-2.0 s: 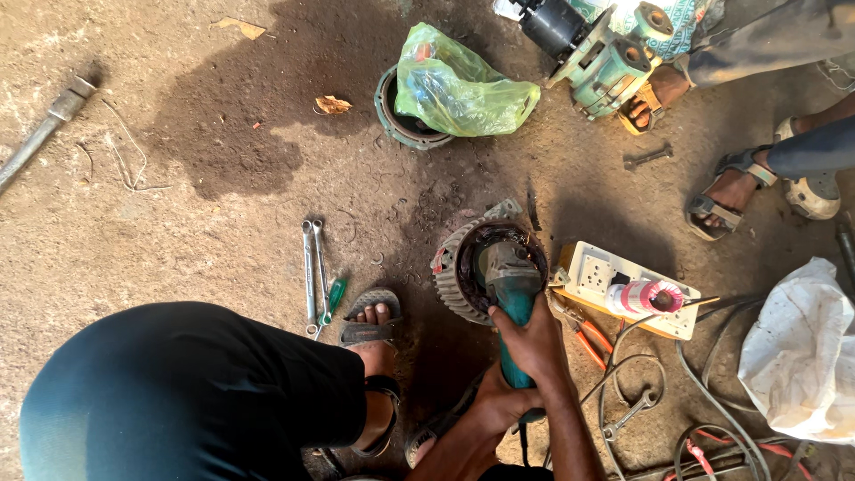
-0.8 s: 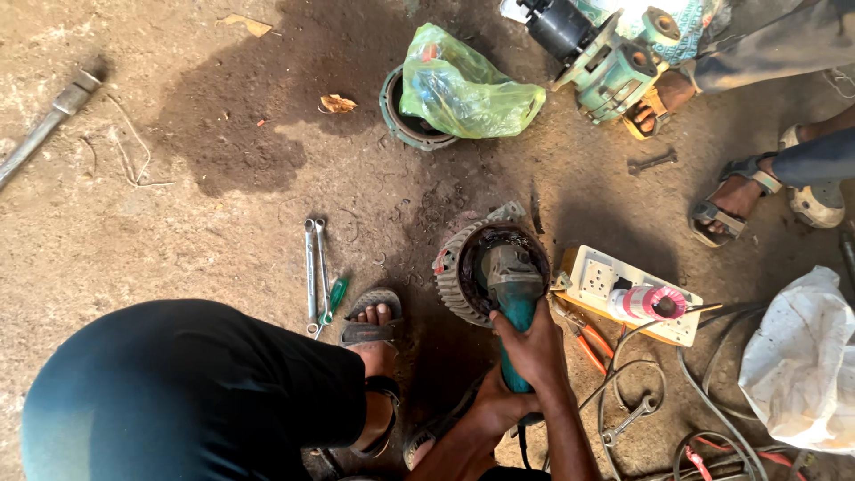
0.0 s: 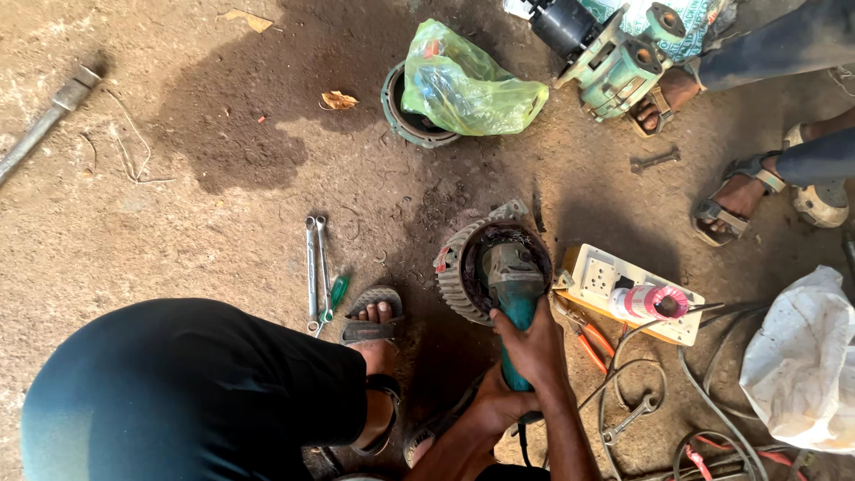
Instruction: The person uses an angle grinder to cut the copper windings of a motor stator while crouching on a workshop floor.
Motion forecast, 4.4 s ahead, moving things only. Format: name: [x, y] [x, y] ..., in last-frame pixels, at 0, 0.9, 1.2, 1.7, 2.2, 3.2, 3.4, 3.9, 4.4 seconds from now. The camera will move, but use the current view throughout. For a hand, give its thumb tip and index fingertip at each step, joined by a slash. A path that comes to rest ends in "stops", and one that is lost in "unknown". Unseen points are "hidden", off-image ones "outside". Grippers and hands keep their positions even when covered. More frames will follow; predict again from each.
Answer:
teal angle grinder: [516, 299] [514, 302] [516, 297] [516, 298] [514, 298] [516, 302] [518, 299] [545, 320] [529, 315]
left hand: [552, 401]/[540, 369] [548, 397]/[539, 358] [552, 401]/[544, 366] [554, 399]/[543, 363] [553, 401]/[542, 365] [553, 400]/[542, 363] [551, 403]/[540, 364] [563, 422]/[538, 367] [574, 408]/[536, 366]
right hand: [495, 314]/[523, 291] [493, 312]/[522, 301] [497, 311]/[526, 298] [495, 313]/[523, 301] [494, 313]/[521, 293] [496, 313]/[524, 299] [497, 314]/[524, 301] [525, 325]/[544, 306] [502, 322]/[536, 301]

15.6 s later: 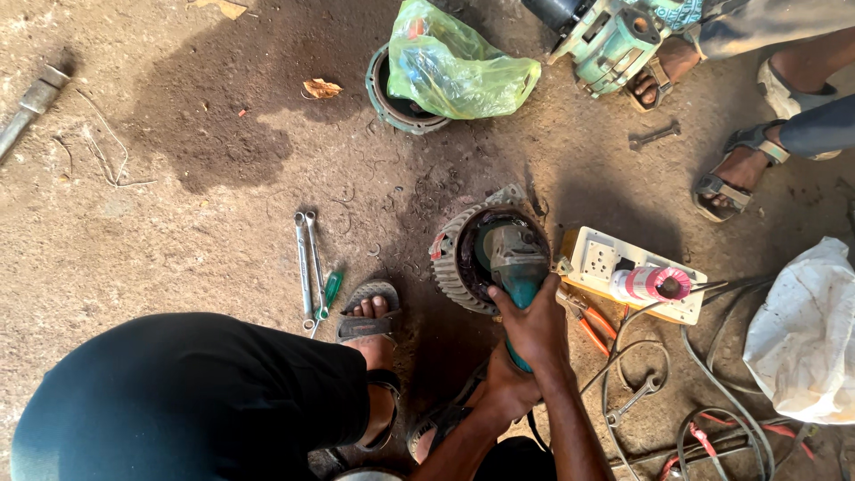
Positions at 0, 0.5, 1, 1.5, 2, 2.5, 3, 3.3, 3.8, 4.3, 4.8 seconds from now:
teal angle grinder: [521, 282] [521, 283] [527, 280] [532, 288] [575, 316] [613, 327] [600, 321] [604, 317] [607, 321] [609, 319] [614, 327]
left hand: [563, 376]/[548, 341] [564, 375]/[548, 341] [556, 367]/[543, 340] [559, 379]/[539, 342] [563, 414]/[542, 373] [528, 258]/[533, 215] [506, 262]/[520, 221] [515, 264]/[513, 229] [488, 271]/[504, 246] [465, 227]/[487, 226] [482, 197]/[477, 196]
right hand: [492, 290]/[538, 283] [493, 291]/[538, 282] [495, 283]/[549, 279] [502, 291]/[559, 286] [561, 311]/[590, 288] [593, 320]/[619, 317] [584, 305]/[611, 302] [589, 305]/[614, 309] [594, 305]/[617, 308] [596, 308]/[619, 305] [602, 311]/[623, 315]

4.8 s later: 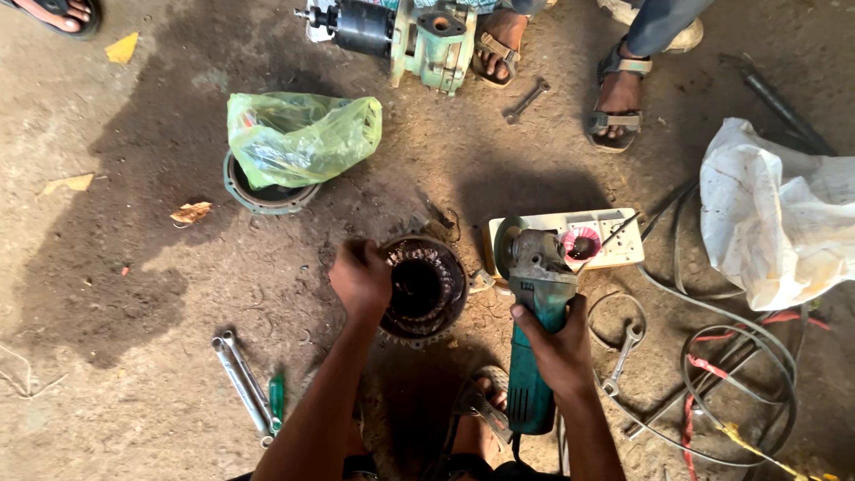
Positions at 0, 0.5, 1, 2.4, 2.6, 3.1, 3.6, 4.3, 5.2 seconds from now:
teal angle grinder: [540, 314] [543, 307] [543, 300] [537, 309] [535, 306] [535, 300] [518, 288] [520, 300] [515, 321]
finned motor stator with copper windings: [418, 289] [418, 289] [418, 289] [415, 291] [417, 288] [398, 310] [411, 303] [405, 307] [411, 303]
left hand: [371, 241]/[368, 240] [405, 265]/[427, 255] [421, 263]/[427, 253] [428, 259]/[423, 208] [435, 262]/[430, 214] [390, 268]/[365, 241] [388, 288]/[326, 287] [382, 265]/[385, 250] [379, 330]/[360, 333]
right hand: [518, 306]/[547, 295] [518, 305]/[550, 293] [521, 304]/[553, 292] [516, 305]/[545, 289] [516, 309]/[547, 295] [516, 300]/[544, 289] [497, 290]/[536, 252] [494, 303]/[532, 270] [494, 326]/[533, 290]

